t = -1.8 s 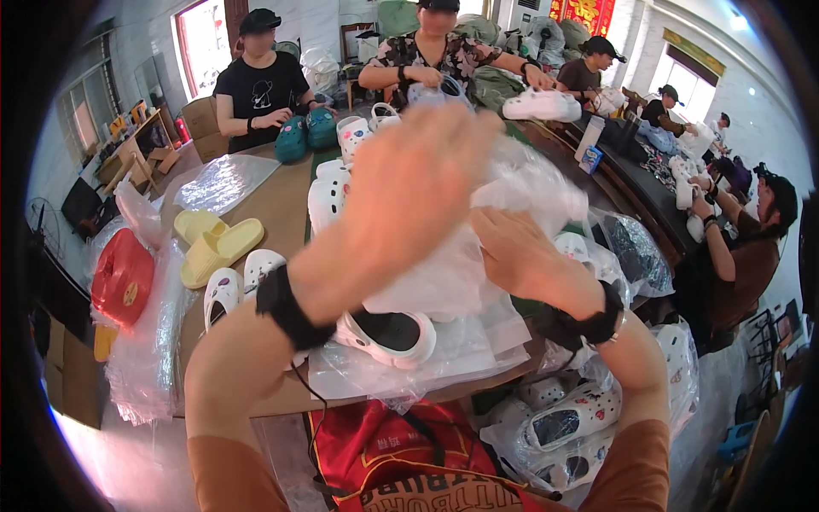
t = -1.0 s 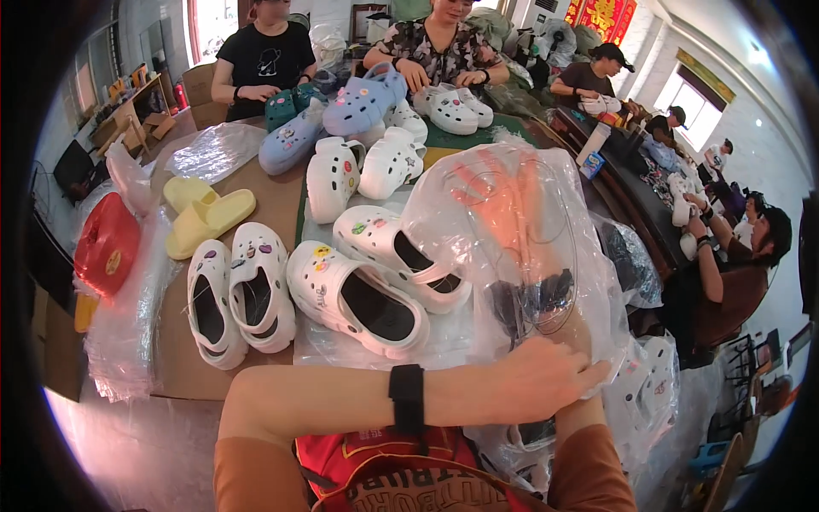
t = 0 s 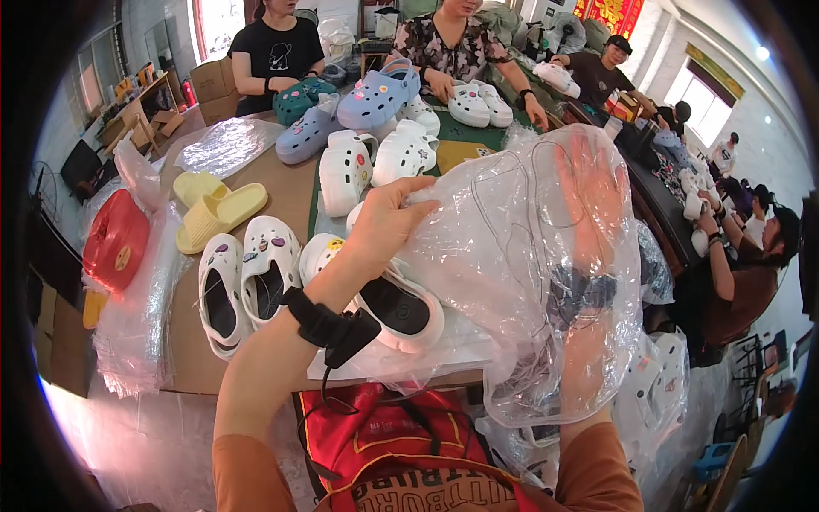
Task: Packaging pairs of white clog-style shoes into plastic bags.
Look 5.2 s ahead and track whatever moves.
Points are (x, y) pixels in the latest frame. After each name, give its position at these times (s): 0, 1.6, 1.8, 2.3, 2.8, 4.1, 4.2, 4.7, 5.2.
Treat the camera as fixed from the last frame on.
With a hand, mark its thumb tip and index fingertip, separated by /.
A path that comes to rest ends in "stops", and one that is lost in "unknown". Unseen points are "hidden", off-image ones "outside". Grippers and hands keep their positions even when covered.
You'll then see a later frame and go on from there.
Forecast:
translucent plastic shoe bag: (531, 269) (436, 244) (437, 238) (442, 256) (542, 195) (592, 224) (578, 235) (600, 171) (532, 212)
white clog with sun charm: (384, 301) (384, 301) (384, 301) (384, 301) (384, 301) (389, 284) (387, 274) (388, 258) (397, 257)
white clog with pineapple charm: (362, 220) (362, 220) (362, 220) (403, 240) (439, 258) (453, 271) (446, 290) (454, 289) (462, 289)
left hand: (435, 202)/(434, 180) (469, 320)/(500, 302) (439, 321)/(481, 310) (370, 237)/(412, 221) (405, 244)/(415, 206) (412, 254)/(426, 256) (409, 272)/(425, 272) (411, 282)/(376, 247) (447, 336)/(415, 256)
right hand: (614, 156)/(588, 130) (504, 247)/(473, 217) (492, 247)/(469, 214) (521, 281)/(495, 257) (641, 204)/(635, 173) (624, 257)/(629, 235) (605, 256)/(610, 233) (623, 186)/(623, 167) (558, 212)/(547, 191)

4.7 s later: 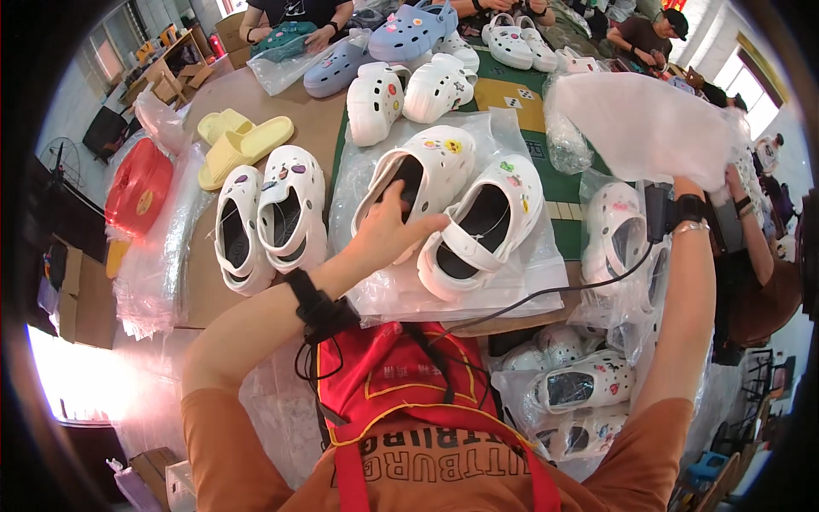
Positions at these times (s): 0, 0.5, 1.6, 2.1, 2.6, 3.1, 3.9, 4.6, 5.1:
translucent plastic shoe bag: (646, 128) (573, 156) (491, 61) (464, 77) (493, 132) (496, 150) (497, 165) (465, 156) (458, 137)
white clog with sun charm: (412, 183) (423, 184) (414, 154) (430, 143) (416, 138) (415, 154) (393, 167) (378, 194) (376, 211)
white clog with pineapple charm: (484, 227) (491, 227) (437, 256) (456, 257) (444, 209) (441, 226) (442, 222) (441, 228) (428, 238)
left hand: (437, 213)/(403, 175) (471, 276)/(445, 187) (346, 248)/(356, 217) (369, 235)/(375, 208) (390, 200)/(384, 177) (398, 202)/(387, 182) (394, 205)/(383, 187) (412, 235)/(402, 211) (369, 175)/(375, 168)
right hand: (670, 147)/(671, 128) (601, 160)/(590, 137) (542, 100)/(551, 52) (520, 169)/(517, 98) (542, 194)/(524, 135) (539, 226)/(520, 170) (485, 279)/(480, 223) (518, 252)/(504, 211) (440, 158)/(435, 143)

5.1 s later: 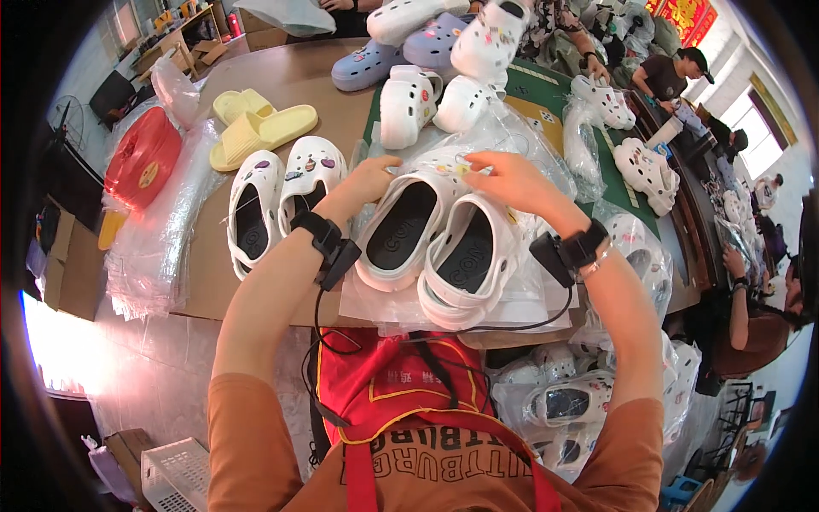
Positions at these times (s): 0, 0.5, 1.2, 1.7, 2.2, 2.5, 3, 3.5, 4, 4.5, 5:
translucent plastic shoe bag: (493, 154) (472, 155) (481, 164) (483, 150) (490, 135) (494, 195) (495, 188) (513, 113) (494, 168) (458, 238) (459, 229)
white clog with sun charm: (409, 218) (427, 224) (412, 220) (419, 205) (426, 177) (442, 115) (461, 102) (450, 119) (438, 153) (431, 196) (431, 196)
white clog with pineapple charm: (471, 250) (471, 250) (471, 250) (513, 230) (539, 195) (587, 150) (588, 123) (560, 144) (539, 175) (497, 230) (497, 230)
left hand: (396, 178)/(401, 172) (419, 178)/(416, 172) (390, 183)/(386, 185) (394, 173)/(388, 183) (400, 151)/(394, 153) (394, 71)/(400, 63) (407, 88)/(423, 72) (394, 12)/outside (360, 108)/(369, 105) (376, 307)/(390, 295) (454, 330)/(457, 324)
right hand: (477, 173)/(471, 157) (459, 161)/(453, 157) (550, 278)/(558, 252) (549, 245)/(544, 235) (577, 189)/(562, 204) (618, 144)/(606, 166) (627, 118)/(621, 139) (648, 70)/(648, 90) (623, 180)/(620, 198) (500, 341)/(514, 334) (475, 346)/(485, 343)

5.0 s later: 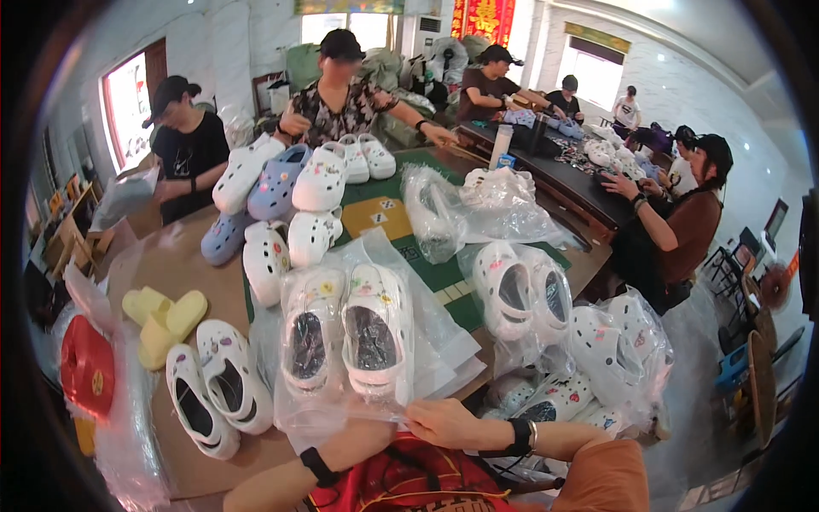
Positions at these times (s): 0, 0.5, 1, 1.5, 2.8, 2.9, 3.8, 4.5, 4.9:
translucent plastic shoe bag: (346, 346) (352, 346) (345, 346) (340, 347) (338, 357) (342, 352) (416, 309) (586, 229) (585, 264)
white clog with sun charm: (311, 330) (311, 330) (311, 330) (311, 330) (311, 330) (311, 330) (375, 272) (579, 214) (573, 250)
white clog with pineapple charm: (375, 330) (375, 330) (375, 330) (375, 330) (375, 330) (375, 330) (441, 305) (605, 236) (595, 270)
left hand: (391, 422)/(392, 417) (347, 428)/(341, 415) (376, 444)/(387, 424) (346, 406)/(350, 387) (350, 428)/(350, 410) (331, 430)/(335, 413) (319, 429)/(320, 401) (327, 437)/(329, 410) (329, 437)/(332, 409)
right hand: (408, 426)/(415, 420) (425, 408)/(429, 401) (411, 378)/(418, 405) (405, 368)/(398, 401) (385, 396)/(388, 412) (389, 394)/(397, 409) (422, 383)/(413, 376) (604, 255)/(598, 256) (578, 299)/(583, 300)

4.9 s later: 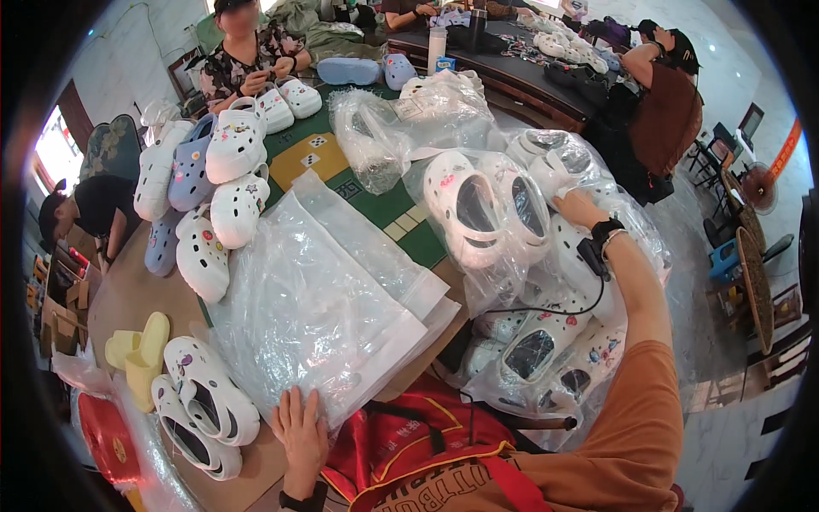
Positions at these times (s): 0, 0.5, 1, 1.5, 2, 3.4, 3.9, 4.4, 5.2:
translucent plastic shoe bag: (557, 164) (548, 163) (449, 151) hidden hidden hidden hidden hidden hidden
clear plastic bag: (320, 307) (320, 307) (320, 307) (348, 315) (362, 320) (369, 350) (343, 350) (348, 321) (341, 336)
white clog with strawberry charm: (202, 252) (202, 252) (202, 252) (202, 252) (202, 252) (202, 252) (202, 252) (202, 252) (193, 233)
left hand: (321, 424)/(312, 395) (323, 426)/(314, 398) (323, 416)/(324, 387) (319, 390)/(316, 362) (301, 366)/(281, 339) (237, 337)/(234, 329) (187, 340)/(194, 339) (337, 358)/(313, 325) (226, 255)/(214, 230)
right hand: (556, 205)/(561, 204) (553, 204)/(568, 200) (455, 134)/(461, 138) (370, 293)/(346, 274) (406, 240)/(396, 230) (352, 231)/(345, 223) (370, 212)/(370, 212) (353, 200)/(349, 175) (390, 328)/(346, 294)

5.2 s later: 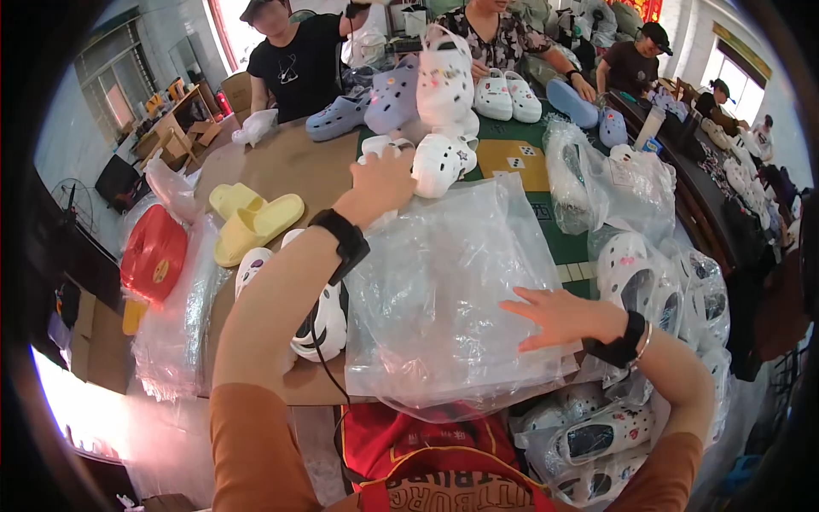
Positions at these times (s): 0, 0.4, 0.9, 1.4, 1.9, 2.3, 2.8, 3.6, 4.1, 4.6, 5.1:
white clog with strawberry charm: (384, 154) (379, 176) (371, 173) (345, 137) (420, 306) (425, 310) (419, 322) (237, 181) (261, 280) (308, 223) (320, 171)
white clog with star charm: (443, 163) (443, 163) (437, 161) (415, 156) (490, 307) (499, 293) (494, 310) (355, 261) (241, 216) (253, 177) (262, 155)
left hand: (415, 194)/(414, 165) (384, 188)/(361, 150) (359, 177)/(338, 157) (324, 147)/(303, 121) (406, 340)/(379, 308) (395, 249)/(425, 223) (430, 272)/(459, 269) (231, 193)/(239, 178) (225, 295)/(232, 268) (268, 206)/(259, 199) (288, 162)/(282, 161)
right hand: (523, 348)/(505, 297) (479, 180)/(476, 154) (458, 157)/(464, 155) (416, 117)/(418, 110) (472, 274)/(474, 261) (551, 368)/(553, 333) (529, 398)/(526, 371) (526, 384)/(521, 367) (491, 362)/(486, 336) (484, 302)/(478, 270) (506, 312)/(501, 281)

